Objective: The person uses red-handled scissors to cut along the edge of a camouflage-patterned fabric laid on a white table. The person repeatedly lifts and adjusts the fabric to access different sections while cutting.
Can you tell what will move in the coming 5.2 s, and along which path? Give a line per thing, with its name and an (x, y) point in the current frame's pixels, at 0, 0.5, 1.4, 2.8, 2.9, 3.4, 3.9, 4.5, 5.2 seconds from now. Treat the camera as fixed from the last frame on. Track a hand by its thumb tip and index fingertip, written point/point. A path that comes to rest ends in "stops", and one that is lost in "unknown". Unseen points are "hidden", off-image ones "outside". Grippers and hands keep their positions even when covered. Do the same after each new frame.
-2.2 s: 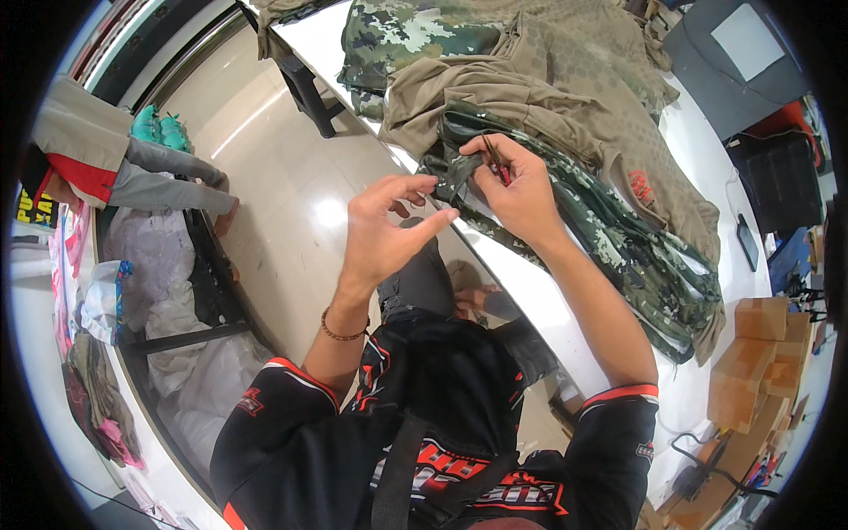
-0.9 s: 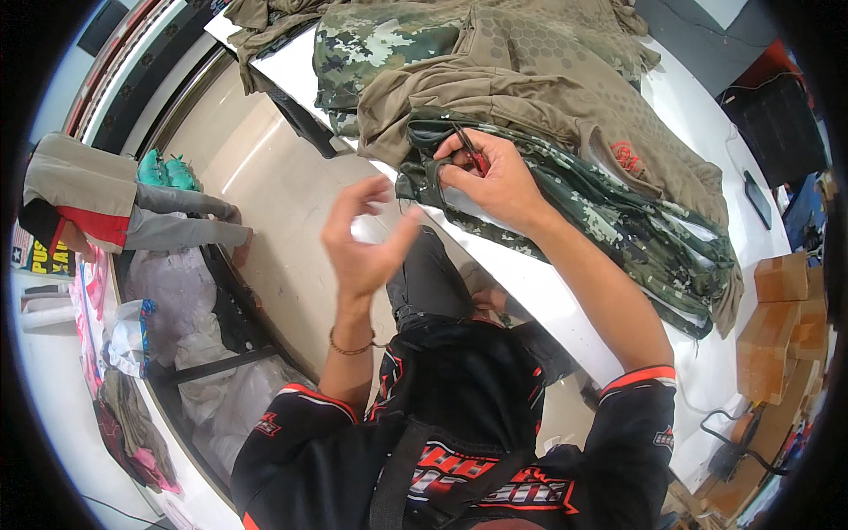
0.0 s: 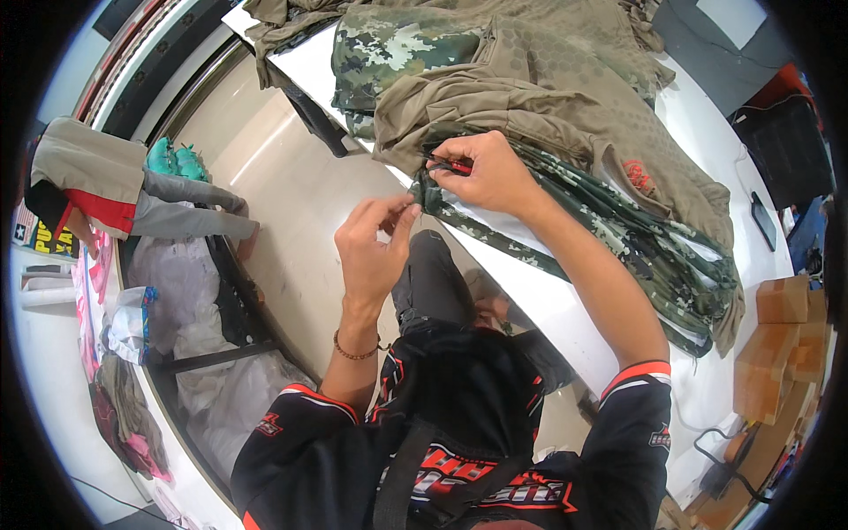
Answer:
red-handled thread scissors: (450, 164) (454, 159) (448, 166) (460, 207) (456, 202) (460, 199) (460, 200) (449, 205) (450, 204)
green camouflage fabric: (583, 219) (592, 219) (591, 218) (568, 208) (568, 203) stops
left hand: (419, 207)/(411, 197) (434, 193)/(431, 184) (438, 196)/(439, 194) (415, 196)/(418, 189) (415, 194)/(417, 187) (418, 197)/(417, 189) (407, 193)/(408, 189) (409, 199)/(411, 193) (403, 192)/(409, 189)
right hand: (437, 175)/(435, 158) (436, 164)/(434, 154) (432, 173)/(434, 155) (446, 179)/(456, 221) stops

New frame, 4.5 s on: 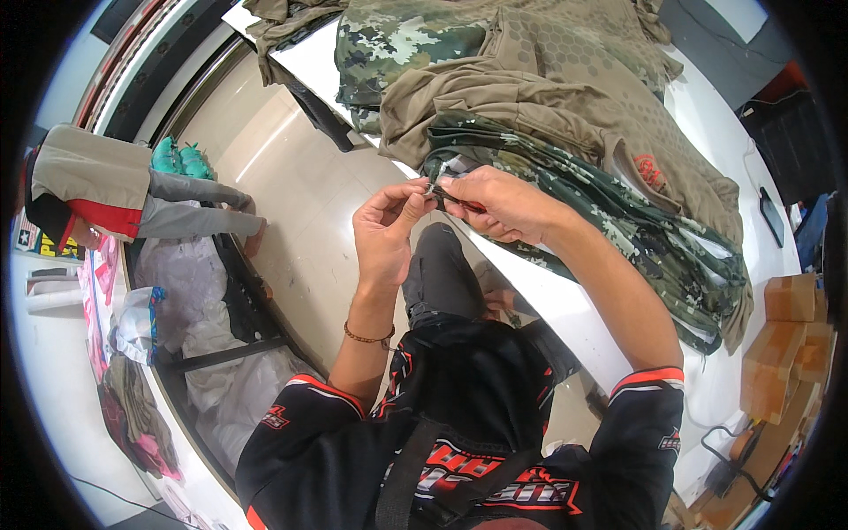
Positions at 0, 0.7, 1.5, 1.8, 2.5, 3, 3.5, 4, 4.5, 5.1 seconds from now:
red-handled thread scissors: (458, 201) (459, 201) (475, 201) (597, 259) (734, 346) (739, 322) (747, 310) (752, 304) (631, 281) (477, 184)
green camouflage fabric: (578, 196) (577, 199) (580, 204) (571, 192) (631, 248) (629, 239) (609, 217) (577, 214) (557, 205) (583, 207)
left hand: (417, 196)/(420, 190) (411, 189)/(417, 185) (379, 178)/(370, 157) (436, 173)/(426, 149) (394, 123)/(396, 106) (401, 69)/(408, 55) (424, 75)/(443, 64) (381, 131)/(398, 122) (422, 196)/(411, 182) (415, 196)/(411, 193)
right hand: (442, 177)/(466, 213) (444, 175)/(465, 212) (448, 184)/(461, 212) (580, 204)/(582, 223) (721, 330)/(720, 332) (750, 298)/(741, 302) (751, 294)/(740, 292) (743, 288)/(741, 285) (610, 274)/(615, 264) (448, 199)/(458, 195)

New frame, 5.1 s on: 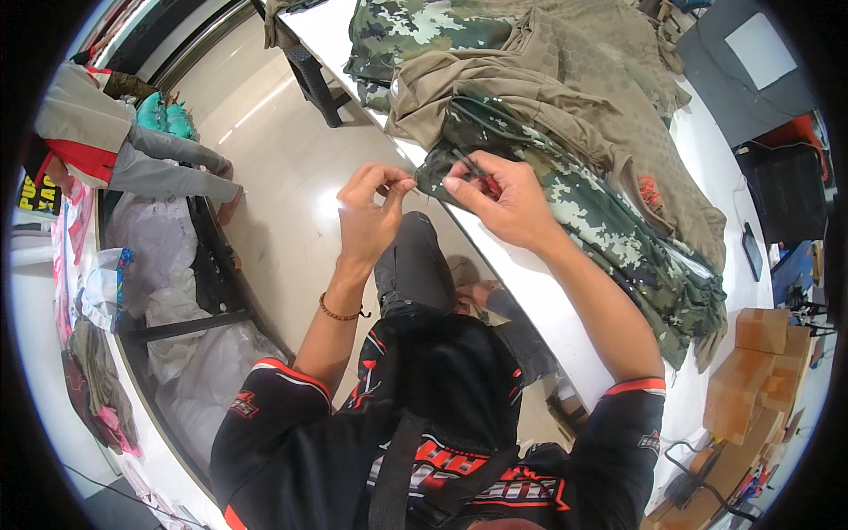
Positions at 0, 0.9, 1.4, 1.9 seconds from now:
red-handled thread scissors: (480, 178) (459, 202) hidden hidden
left hand: (410, 180)/(406, 178) (416, 191)/(410, 187) (420, 199)/(412, 195) (414, 195)/(404, 194)
right hand: (449, 188)/(458, 185) (436, 204)/(458, 188) stops

